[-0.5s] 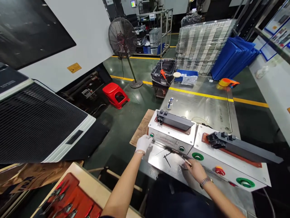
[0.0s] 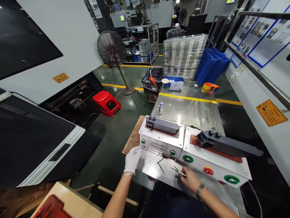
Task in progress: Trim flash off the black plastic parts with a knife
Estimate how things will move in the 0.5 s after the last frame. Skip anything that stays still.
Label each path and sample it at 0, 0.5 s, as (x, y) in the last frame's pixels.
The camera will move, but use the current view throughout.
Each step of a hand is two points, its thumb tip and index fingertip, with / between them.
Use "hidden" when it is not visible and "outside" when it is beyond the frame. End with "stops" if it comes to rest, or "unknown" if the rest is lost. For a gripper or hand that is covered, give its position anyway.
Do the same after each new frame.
slim trimming knife: (180, 172) (149, 115)
left hand: (141, 150)/(140, 148) (151, 127)/(147, 118)
right hand: (179, 173)/(182, 173) (147, 118)/(150, 118)

